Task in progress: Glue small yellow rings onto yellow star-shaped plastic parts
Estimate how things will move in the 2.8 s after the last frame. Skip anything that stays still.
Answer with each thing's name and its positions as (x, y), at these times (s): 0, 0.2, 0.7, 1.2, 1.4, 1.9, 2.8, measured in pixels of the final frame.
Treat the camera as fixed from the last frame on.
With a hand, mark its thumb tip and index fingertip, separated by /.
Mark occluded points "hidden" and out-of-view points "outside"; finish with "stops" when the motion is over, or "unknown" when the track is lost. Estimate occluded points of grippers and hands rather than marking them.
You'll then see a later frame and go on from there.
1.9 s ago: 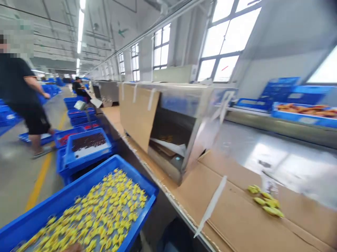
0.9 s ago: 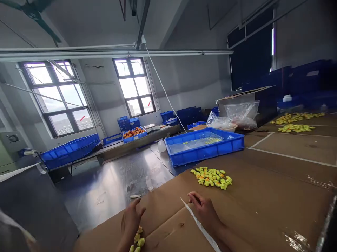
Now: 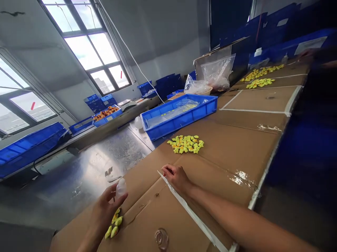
small translucent glue bottle: (121, 189) (129, 239) (143, 241) (145, 238) (145, 237) (146, 239) (138, 239)
left hand: (126, 200)/(123, 191) (130, 239)/(131, 222) (130, 246)/(142, 228) (129, 247)/(143, 226) (129, 245)/(143, 225) (131, 246)/(144, 225) (135, 248)/(138, 230)

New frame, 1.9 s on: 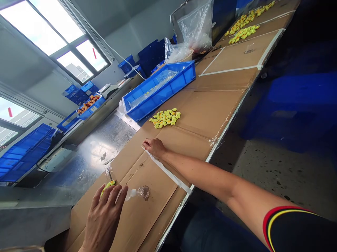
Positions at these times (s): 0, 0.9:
left hand: (117, 200)/(127, 186) (125, 201)/(126, 191)

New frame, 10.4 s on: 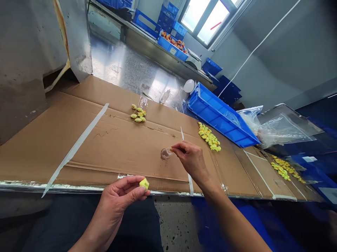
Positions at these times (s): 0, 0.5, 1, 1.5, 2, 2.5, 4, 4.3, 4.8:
yellow plastic star: (144, 184) (144, 184) (144, 184) (144, 184) (144, 184) (144, 184) (151, 196) stops
small yellow ring: (171, 150) (170, 149) (174, 150) (174, 152) (175, 152) (175, 152) (156, 188) (156, 188) (154, 194)
left hand: (146, 184)/(145, 178) (146, 185)/(145, 178) (146, 185)/(145, 178) (146, 185)/(145, 178) (146, 185)/(145, 178) (147, 185)/(145, 178) (157, 201)/(150, 186) (156, 203)/(151, 187) (156, 204)/(150, 190)
right hand: (173, 147)/(171, 151) (173, 148)/(171, 151) (176, 147)/(174, 150) (176, 147)/(174, 149) (177, 148)/(175, 150) (177, 149)/(176, 152) (156, 186)/(158, 190) (156, 186)/(156, 189) (156, 190)/(155, 194)

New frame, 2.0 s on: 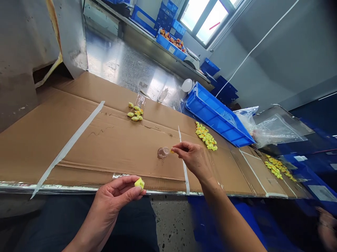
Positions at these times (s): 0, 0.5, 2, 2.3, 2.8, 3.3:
yellow plastic star: (140, 184) (140, 184) (146, 196) (146, 197) (145, 199) (145, 203)
small yellow ring: (172, 151) (172, 152) (151, 188) (151, 188) (149, 194) (148, 199)
left hand: (142, 185)/(140, 177) (142, 185)/(140, 178) (151, 201)/(145, 186) (151, 203)/(146, 187) (151, 205)/(145, 190) (154, 210)/(145, 197)
right hand: (173, 147)/(172, 149) (174, 148)/(172, 151) (151, 186)/(153, 190) (151, 186)/(151, 189) (151, 190)/(150, 194) (150, 196)/(147, 200)

